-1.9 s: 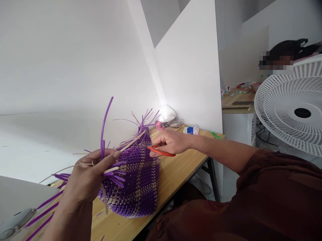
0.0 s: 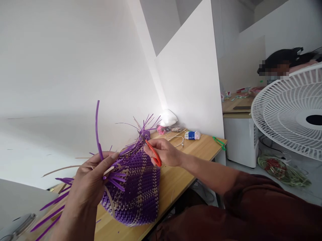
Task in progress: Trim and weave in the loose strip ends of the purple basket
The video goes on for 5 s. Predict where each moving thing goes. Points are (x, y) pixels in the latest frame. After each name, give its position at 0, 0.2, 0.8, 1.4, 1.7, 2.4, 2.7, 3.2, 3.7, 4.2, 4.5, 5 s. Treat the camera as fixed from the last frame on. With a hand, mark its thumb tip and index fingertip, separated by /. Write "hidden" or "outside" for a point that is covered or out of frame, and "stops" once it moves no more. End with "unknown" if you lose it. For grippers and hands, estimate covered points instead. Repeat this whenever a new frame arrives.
purple and beige woven basket: (136, 184) (135, 182) (135, 183) (134, 184) (134, 184) (132, 185) (135, 184) (135, 182) (134, 182) (134, 187) (133, 190) (134, 191)
orange-handled scissors: (151, 150) (159, 151) (155, 152) (157, 154) (158, 156) (159, 150) (159, 154) (156, 155) (155, 156) (141, 165) (133, 160) (131, 159)
left hand: (120, 155)/(115, 156) (120, 157)/(117, 156) (123, 161)/(119, 161) (124, 163)/(120, 164) (124, 163)/(120, 165) (120, 159)/(117, 161) (125, 161)/(120, 163) (125, 161)/(121, 163) (125, 161)/(121, 164) (123, 151)/(118, 153) (121, 149)/(117, 154) (119, 148)/(116, 155)
right hand: (143, 150)/(152, 155) (152, 158)/(161, 157) (153, 161)/(168, 150) (157, 163)/(169, 151) (159, 162)/(172, 152) (154, 158)/(167, 152) (157, 164)/(169, 152) (155, 167)/(168, 153) (153, 166)/(169, 151) (132, 170)/(143, 170) (122, 164)/(133, 167) (120, 164)/(128, 166)

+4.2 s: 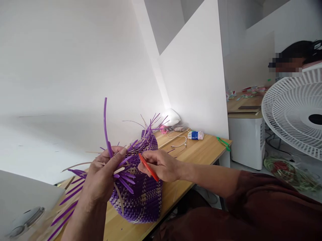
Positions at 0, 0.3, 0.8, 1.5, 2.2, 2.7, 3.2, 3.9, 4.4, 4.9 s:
orange-handled scissors: (146, 164) (138, 159) (136, 158) (138, 150) (124, 137) (133, 131) (127, 142) (148, 131) (147, 134) (136, 164)
left hand: (129, 150)/(124, 152) (127, 148)/(123, 153) (125, 147)/(121, 154) (128, 149)/(121, 154) (130, 150)/(129, 147) (127, 144)/(124, 151) (128, 144)/(126, 140) (137, 145)/(132, 147) (132, 146)/(127, 147) (128, 146)/(122, 151)
right hand: (138, 169)/(148, 170) (128, 163)/(138, 166) (126, 163)/(133, 165) (130, 151)/(137, 158) (119, 149)/(121, 147) (126, 137)/(131, 139) (118, 159)/(116, 147) (134, 139)/(140, 139) (132, 143)/(137, 146) (124, 166)/(131, 172)

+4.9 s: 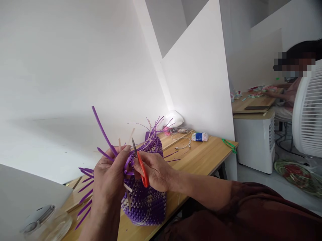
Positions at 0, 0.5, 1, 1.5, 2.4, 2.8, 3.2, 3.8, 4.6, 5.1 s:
purple and beige woven basket: (144, 189) (144, 190) (145, 190) (146, 189) (145, 182) (144, 182) (144, 183) (141, 187) (143, 188) (144, 189)
orange-handled scissors: (141, 165) (140, 168) (139, 165) (142, 165) (162, 160) (161, 158) (161, 158) (149, 145) (139, 149) (139, 153)
left hand: (133, 146)/(128, 151) (133, 146)/(127, 152) (133, 147)/(128, 153) (137, 149)/(131, 156) (141, 155)/(136, 155) (142, 158)/(136, 160) (142, 158)/(137, 162) (125, 139)/(133, 141) (127, 138)/(126, 140) (132, 141)/(128, 147)
right hand: (130, 166)/(136, 172) (130, 169)/(130, 178) (130, 166)/(134, 174) (131, 165)/(136, 171) (157, 165)/(170, 163) (157, 164)/(173, 155) (158, 163)/(175, 154) (141, 150)/(151, 153) (128, 151)/(141, 158) (127, 154)/(136, 161)

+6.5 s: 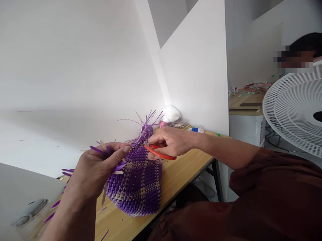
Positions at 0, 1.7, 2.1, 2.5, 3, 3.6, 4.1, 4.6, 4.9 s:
purple and beige woven basket: (137, 177) (131, 176) (127, 179) (125, 184) (122, 190) (133, 177) (133, 184) (135, 179) (137, 179)
orange-handled scissors: (156, 151) (141, 142) (124, 150) (129, 162) (117, 164) (119, 152) (114, 163) (116, 158) (114, 158)
left hand: (131, 148)/(127, 148) (87, 145)/(102, 147) (70, 186)/(89, 185) (124, 228)/(127, 211) (113, 226)/(115, 214) (107, 194)/(109, 190) (114, 196)/(114, 192) (112, 199)/(113, 194) (111, 197)/(115, 190)
right hand: (150, 159)/(166, 151) (140, 148)/(137, 147) (124, 154)/(130, 155) (132, 170)/(135, 160) (120, 179)/(118, 168) (115, 170)/(118, 155) (115, 178)/(115, 166) (115, 171)/(115, 161) (122, 164)/(119, 157)

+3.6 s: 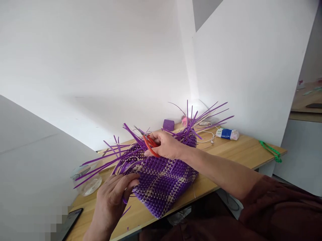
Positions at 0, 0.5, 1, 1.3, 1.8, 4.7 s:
purple and beige woven basket: (161, 171) (161, 178) (163, 173) (165, 175) (163, 165) (142, 152)
orange-handled scissors: (148, 143) (144, 153) (146, 148) (145, 147) (151, 137) (185, 135)
left hand: (136, 181)/(138, 178) (142, 184)/(142, 181) (140, 186)/(142, 183) (140, 185)/(144, 179) (188, 209)/(188, 196) (143, 146)/(150, 134)
right hand: (145, 159)/(147, 145) (144, 167)/(144, 155) (145, 161)/(145, 151) (151, 156)/(150, 147) (150, 145)/(151, 139) (172, 133)/(179, 131)

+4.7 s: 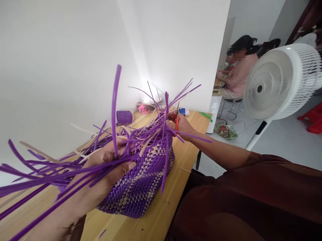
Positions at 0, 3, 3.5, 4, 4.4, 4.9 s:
purple and beige woven basket: (132, 171) hidden (170, 175) (169, 179) (171, 182) (171, 180)
orange-handled scissors: (178, 122) hidden hidden hidden (161, 132) (150, 133)

